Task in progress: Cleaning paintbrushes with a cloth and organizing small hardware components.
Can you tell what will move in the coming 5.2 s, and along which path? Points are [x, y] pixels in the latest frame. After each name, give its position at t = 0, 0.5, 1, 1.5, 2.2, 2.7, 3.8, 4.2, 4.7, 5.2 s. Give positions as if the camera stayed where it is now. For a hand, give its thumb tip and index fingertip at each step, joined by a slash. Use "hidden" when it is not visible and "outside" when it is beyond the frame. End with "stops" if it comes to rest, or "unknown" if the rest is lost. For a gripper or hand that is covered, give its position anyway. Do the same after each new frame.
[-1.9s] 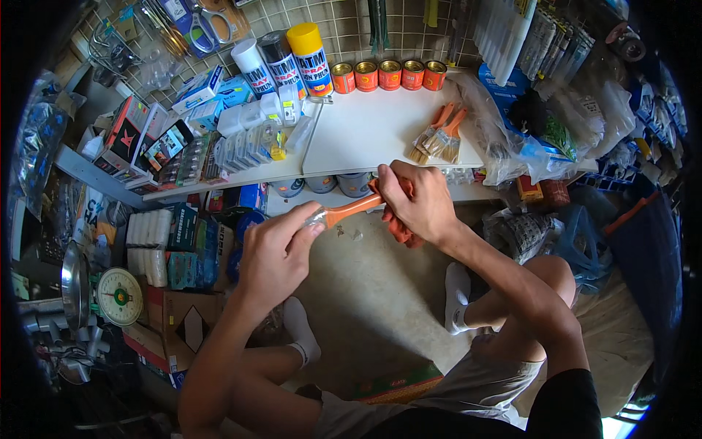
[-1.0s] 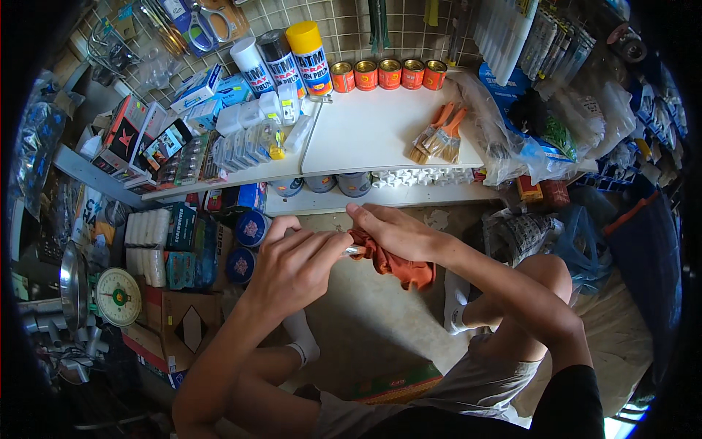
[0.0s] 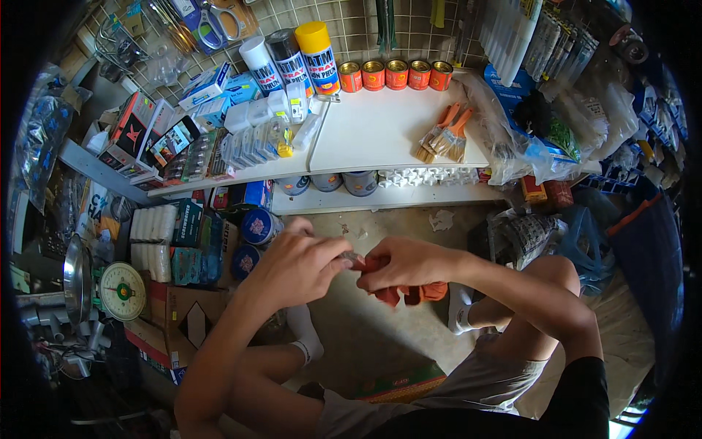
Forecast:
orange-red cloth: [404, 288] [419, 294] [414, 191] [415, 300] [425, 330] [397, 215] [406, 248] [396, 218] [421, 184] [362, 211]
orange-handled paintbrush: [358, 263] [372, 265] [356, 264] [356, 256] [346, 246] [347, 259] [357, 227] [381, 264] [338, 223] [330, 215]
left hand: [346, 261]/[342, 254] [364, 271]/[361, 259] [353, 253]/[359, 273] [343, 258]/[336, 249] [316, 236]/[318, 231] [332, 261]/[327, 271] [338, 232]/[334, 227] [388, 275]/[379, 275] [347, 227]/[350, 226] [348, 215]/[354, 203]
right hand: [362, 288]/[367, 292] [373, 287]/[393, 296] [377, 252]/[384, 247] [380, 270]/[386, 265] [364, 265]/[368, 283] [375, 263]/[393, 247] [417, 169]/[400, 201] [386, 198]/[388, 168] [426, 143]/[407, 153] [377, 222]/[365, 183]

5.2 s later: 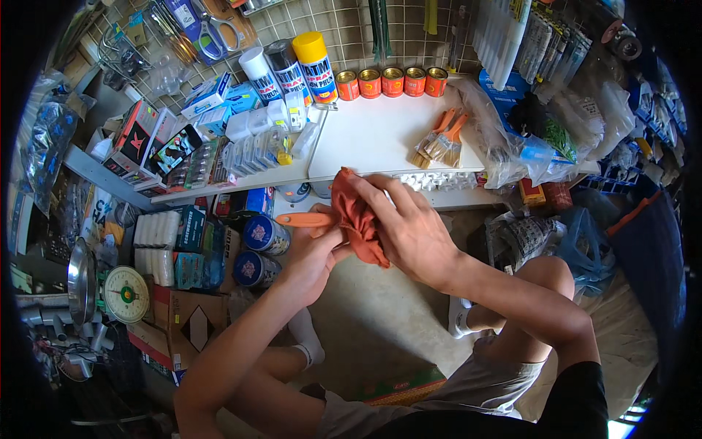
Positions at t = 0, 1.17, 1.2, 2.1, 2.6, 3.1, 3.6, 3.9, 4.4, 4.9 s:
orange-red cloth: [356, 216] [383, 247] [383, 238] [407, 299] [391, 285] [383, 273] [391, 220] [395, 186] [367, 180] [350, 158]
orange-handled paintbrush: [326, 221] [338, 230] [343, 228] [351, 298] [346, 274] [341, 253] [346, 219] [348, 197] [351, 225] [346, 197]
left hand: [344, 221]/[350, 209] [358, 245]/[352, 251] [359, 248]/[349, 252] [349, 290]/[333, 281] [330, 268]/[335, 264] [332, 254]/[331, 245] [339, 232]/[328, 223] [340, 216]/[329, 209] [344, 208]/[347, 240] [339, 189]/[343, 224]
right hand: [371, 227]/[359, 189] [357, 262]/[370, 253] [360, 251]/[377, 239] [373, 302]/[376, 312] [360, 283]/[393, 279] [358, 263]/[388, 258] [371, 207]/[371, 206] [376, 152]/[381, 166] [361, 125]/[351, 150] [348, 108]/[359, 142]

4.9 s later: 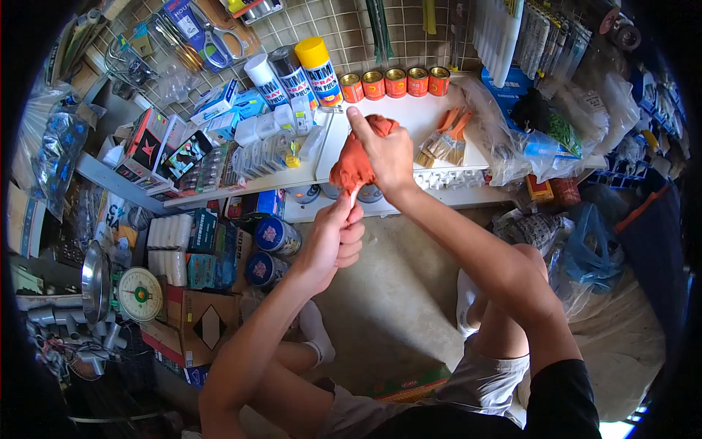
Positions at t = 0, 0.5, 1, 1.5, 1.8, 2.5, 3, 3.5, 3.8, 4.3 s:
orange-red cloth: [356, 159] [340, 171] [393, 156] [347, 187] [419, 150] [449, 132] [438, 156] [440, 141] [442, 132] [450, 238]
orange-handled paintbrush: [353, 198] [340, 190] [344, 177] [349, 193] [359, 183] [390, 213] [374, 199] [366, 224] [367, 202] [386, 226]
left hand: [346, 189]/[350, 223] [343, 193]/[361, 187] [333, 194]/[348, 182] [346, 201]/[349, 184] [336, 198]/[356, 184] [370, 226]/[378, 210] [353, 207]/[380, 208] [358, 221]/[365, 218] [343, 215]/[366, 199] [369, 234]/[360, 220]
right hand: [353, 111]/[366, 143] [332, 154]/[351, 142] [417, 102]/[384, 124] [340, 184]/[359, 179] [430, 120]/[400, 121] [457, 78]/[447, 104] [438, 113]/[431, 132] [365, 190]/[389, 191] [422, 126]/[433, 141] [416, 237]/[415, 233]

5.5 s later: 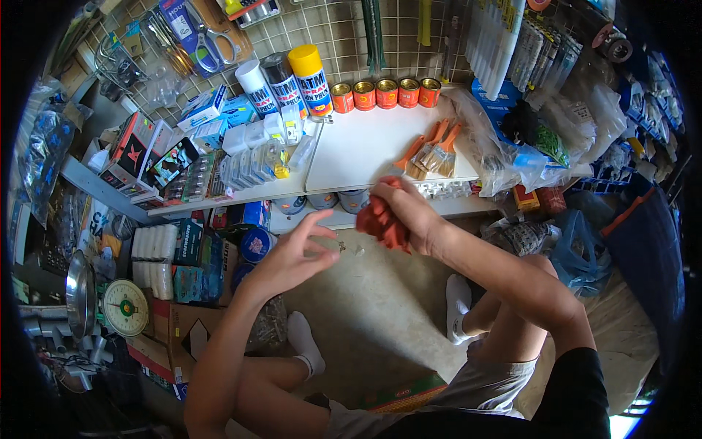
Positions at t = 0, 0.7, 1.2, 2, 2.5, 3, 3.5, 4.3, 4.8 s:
orange-red cloth: [382, 217] [347, 228] [373, 137] stops
long metal display hook: [314, 151] [314, 151] [314, 151] [324, 145] [297, 174] [320, 197] [314, 190] [314, 169] [316, 167]
orange-handled paintbrush: hidden hidden hidden hidden hidden hidden [431, 150] [401, 149] [400, 158]
left hand: [336, 246]/[337, 231] [326, 212]/[333, 190] [307, 205]/[295, 178] [306, 259]/[308, 245] [270, 197]/[257, 174] [293, 212]/[290, 183] [291, 215]/[286, 202] [269, 198]/[270, 184] [268, 194]/[273, 184]
right hand: [370, 191]/[368, 194] [351, 193]/[344, 220] [389, 132]/[403, 111] [323, 171]/[326, 160] [351, 185]/[324, 172] [382, 176]/[357, 180] [439, 145]/[445, 133] [402, 165]/[391, 139] [407, 177]/[390, 144]

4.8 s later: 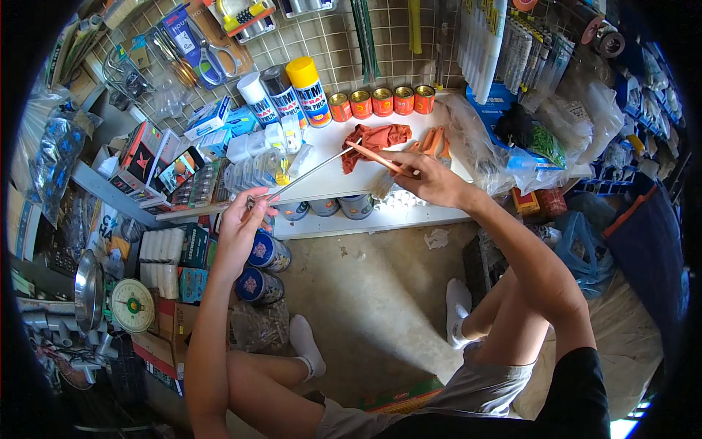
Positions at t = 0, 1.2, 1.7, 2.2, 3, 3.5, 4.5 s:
long metal display hook: [307, 175] [341, 191] [391, 155] stops
orange-handled paintbrush: [389, 165] [336, 224] [365, 180] stops
left hand: [265, 200]/[270, 191] [312, 211]/[309, 191] [402, 414]/[394, 431] [364, 416]/[354, 418] [261, 232]/[277, 198] [275, 248]/[284, 228] [316, 286]/[297, 267]
right hand: [397, 182]/[380, 151] [362, 174]/[342, 194] [399, 131]/[376, 152] [395, 132]/[372, 155] unknown

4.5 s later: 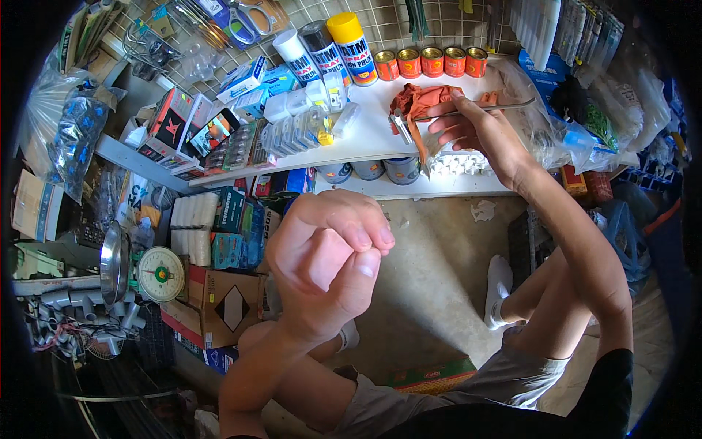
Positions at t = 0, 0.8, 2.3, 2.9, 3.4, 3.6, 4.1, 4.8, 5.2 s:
long metal display hook: [463, 111] [464, 112] [422, 153] [385, 125] [359, 122] [356, 126] [353, 130] [362, 131] [400, 131]
orange-handled paintbrush: [419, 144] [420, 145] [369, 196] [366, 196] [341, 185] [335, 188] [333, 186] [336, 185] [359, 188]
orange-handled paintbrush: hidden hidden hidden hidden [488, 123] [491, 114] [446, 112] [446, 111] [398, 163]
left hand: [377, 261]/[353, 236] [380, 260]/[364, 239] [359, 188]/[360, 160] [343, 172]/[338, 163] [319, 169]/[314, 163] [316, 172]/[311, 165] [312, 171]/[307, 164] [315, 170]/[310, 164] [336, 171]/[336, 152]
right hand: [456, 91]/[431, 114] [455, 92]/[432, 115] [409, 148]/[392, 165] [440, 170]/[436, 158] [475, 119]/[486, 100] [490, 114]/[498, 102] [447, 97]/[443, 121] [448, 96]/[446, 115] [398, 156]/[390, 175]

